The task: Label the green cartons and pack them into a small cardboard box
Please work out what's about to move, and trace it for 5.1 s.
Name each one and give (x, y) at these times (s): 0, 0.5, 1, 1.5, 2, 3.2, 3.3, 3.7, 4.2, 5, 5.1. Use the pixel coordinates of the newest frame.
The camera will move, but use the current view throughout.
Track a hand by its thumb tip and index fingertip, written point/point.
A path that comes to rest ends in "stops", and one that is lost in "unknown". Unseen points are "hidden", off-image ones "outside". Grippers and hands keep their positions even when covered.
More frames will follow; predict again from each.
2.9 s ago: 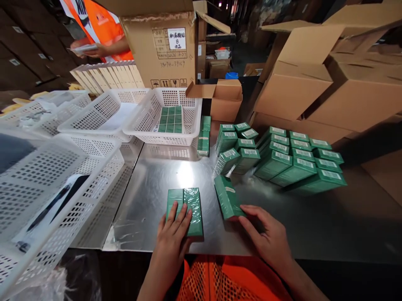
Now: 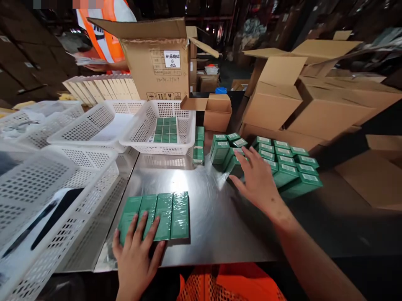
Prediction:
green carton: (129, 219) (130, 218) (128, 220) (129, 219) (127, 219) (112, 228) stops
green carton: (146, 217) (147, 217) (145, 218) (146, 217) (144, 217) (131, 225) stops
green carton: (163, 216) (164, 216) (162, 217) (162, 216) (161, 216) (151, 222) (150, 223) (149, 225) (149, 224) (152, 226) (152, 226)
green carton: (180, 216) (180, 216) (180, 216) (180, 216) (180, 216) (167, 224) (167, 225) (166, 226) (167, 226) (200, 225) (200, 225)
green carton: (236, 163) (204, 212) (196, 219) (196, 219) (196, 219) (183, 231) (183, 231) (183, 230) (184, 229) (186, 225) (218, 227)
green carton: (220, 152) (220, 152) (220, 152) (206, 152) (210, 236) (202, 233) (203, 233) (202, 232) (202, 232) (203, 226) (236, 230)
green carton: (219, 140) (219, 140) (219, 140) (207, 146) (216, 218) (220, 232) stops
green carton: hidden hidden hidden hidden hidden hidden hidden hidden (262, 175) (238, 230) (239, 230)
green carton: hidden hidden hidden hidden hidden hidden hidden hidden (291, 196) (255, 227) (257, 227)
left hand: (157, 238)/(157, 217) (157, 238)/(158, 217) (157, 237)/(157, 217) (156, 238)/(158, 217) (156, 237)/(157, 215) (180, 250)/(184, 222) (181, 250)/(184, 221) (181, 248)/(183, 221) (186, 253)/(185, 220) (212, 252)/(219, 226) (177, 245)/(177, 219)
right hand: (231, 175)/(231, 157) (212, 215)/(212, 205) (220, 157)/(220, 133) (215, 157)/(209, 144) (223, 219)/(223, 226) (214, 271)/(211, 219) (222, 257)/(214, 208) (251, 147)/(224, 137) (284, 202)/(278, 188) (262, 236)/(276, 252) (257, 246)/(264, 229)

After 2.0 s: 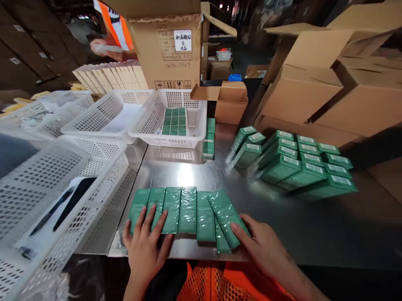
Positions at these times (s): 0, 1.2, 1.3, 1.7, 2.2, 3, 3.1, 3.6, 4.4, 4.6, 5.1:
green carton: (138, 210) (124, 218) (124, 218) (124, 218) (124, 218) (124, 218) (124, 218) (131, 215) (158, 217) stops
green carton: (155, 209) (141, 216) (141, 216) (141, 216) (141, 216) (141, 216) (141, 216) (146, 215) (175, 221) stops
green carton: (171, 210) (161, 216) (160, 216) (159, 219) (159, 218) (162, 220) (162, 220) (162, 220) (192, 223) stops
green carton: (188, 210) (176, 218) (176, 219) (176, 220) (177, 220) (210, 223) stops
green carton: (205, 216) (193, 226) (193, 226) (193, 225) (194, 225) (196, 221) (230, 227) stops
green carton: (222, 235) (212, 230) (214, 231) (213, 230) (213, 230) (214, 224) (250, 233) stops
green carton: (228, 217) (231, 231) (233, 231) (231, 229) (231, 229) (232, 229) (231, 230) (233, 227) (268, 233) (268, 232) (272, 241)
green carton: hidden hidden hidden hidden (285, 175) (251, 231) (252, 231) (253, 226) (291, 232) stops
green carton: hidden hidden hidden hidden (324, 202) (276, 229) (280, 229) (281, 223) (324, 226) (321, 225) hidden
left hand: (166, 230)/(166, 209) (189, 244)/(194, 218) (190, 244)/(194, 217) (190, 242)/(193, 217) (196, 248)/(195, 216) (222, 251)/(232, 227) (187, 241)/(189, 217) (139, 220)/(122, 212) (187, 244)/(189, 219) (188, 245)/(189, 220) (186, 241)/(188, 218)
right hand: (236, 219)/(235, 226) (225, 270)/(222, 217) (233, 258)/(226, 206) (272, 142)/(239, 131) (313, 208)/(302, 190) (279, 240)/(293, 257) (273, 250)/(280, 232) (241, 249)/(233, 217) (267, 255)/(263, 217) (268, 257)/(265, 218) (208, 163)/(210, 147)

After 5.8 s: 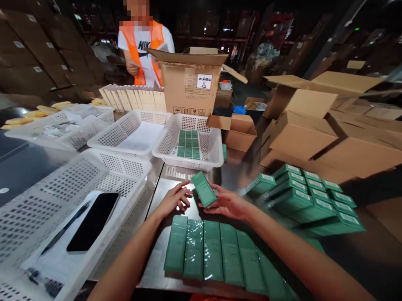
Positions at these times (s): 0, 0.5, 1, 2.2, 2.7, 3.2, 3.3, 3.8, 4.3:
green carton: (203, 189) (189, 194) (188, 199) stops
green carton: (224, 152) (224, 162) (223, 174) (198, 201) stops
green carton: (260, 186) (260, 186) (260, 186) (260, 186) (259, 184) (221, 197) (220, 202) (212, 204) (213, 204)
left hand: (190, 185)/(190, 182) (187, 187)/(183, 181) (184, 194)/(182, 182) (184, 215)/(180, 188) (185, 210)/(176, 190) (184, 209)/(176, 189) (184, 208)/(176, 189) (183, 209)/(180, 188) (184, 222)/(184, 188)
right hand: (212, 195)/(205, 186) (216, 177)/(216, 168) (231, 174)/(226, 166) (196, 194)/(194, 181) (271, 186)/(263, 169) (230, 197)/(230, 191) (227, 202)/(228, 202) (213, 204)/(221, 211) (199, 202)/(199, 182)

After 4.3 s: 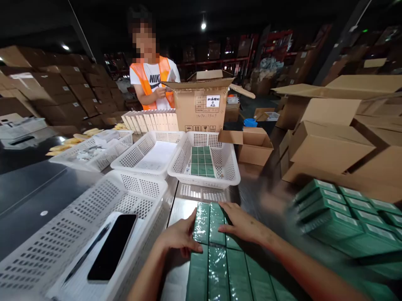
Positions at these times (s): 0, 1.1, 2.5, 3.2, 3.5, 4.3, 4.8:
green carton: hidden (348, 230) (314, 236) (278, 241) (265, 232) (252, 234) (252, 234)
green carton: hidden hidden hidden hidden hidden (331, 259) (311, 240)
left hand: (203, 252)/(199, 209) (208, 238)/(193, 211) stops
right hand: (218, 227)/(215, 203) (342, 248)/(339, 215) (318, 221)/(309, 206) (276, 230)/(275, 229) (261, 233)/(259, 211) (310, 235)/(307, 217) (316, 244)/(306, 221)

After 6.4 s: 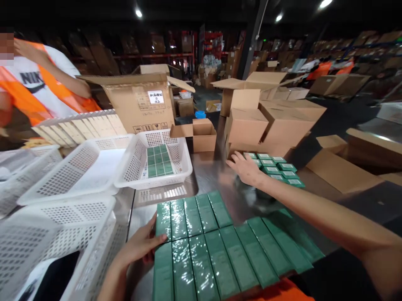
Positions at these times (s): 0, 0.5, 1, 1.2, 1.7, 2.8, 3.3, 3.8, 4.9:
green carton: hidden (235, 171) (228, 192) (226, 202) (229, 206) (232, 206) stops
green carton: hidden (236, 164) (233, 185) (232, 195) (238, 200) (244, 203) stops
green carton: hidden hidden hidden hidden hidden hidden (287, 188) (284, 176) (360, 215)

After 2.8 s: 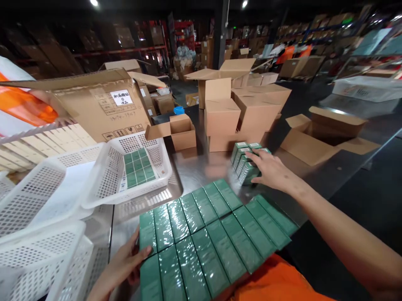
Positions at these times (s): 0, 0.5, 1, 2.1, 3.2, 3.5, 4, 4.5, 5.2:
green carton: hidden (264, 172) (259, 162) (323, 186) (287, 208) stops
green carton: hidden hidden hidden (266, 174) (266, 174) (255, 178) (239, 178) (234, 184) (234, 183)
green carton: hidden hidden hidden (262, 163) (262, 163) (256, 165) (244, 172) (239, 178) (244, 174)
left hand: (153, 243)/(142, 224) (154, 244)/(142, 227) (149, 240)/(137, 229) (149, 241)/(136, 230) unknown
right hand: (253, 177)/(245, 153) (268, 177)/(259, 160) (255, 175)/(251, 150) (325, 188)/(334, 181) (277, 179)/(278, 158) (264, 173)/(248, 160) (247, 173)/(247, 171) (242, 177)/(250, 187) (251, 171)/(254, 181)

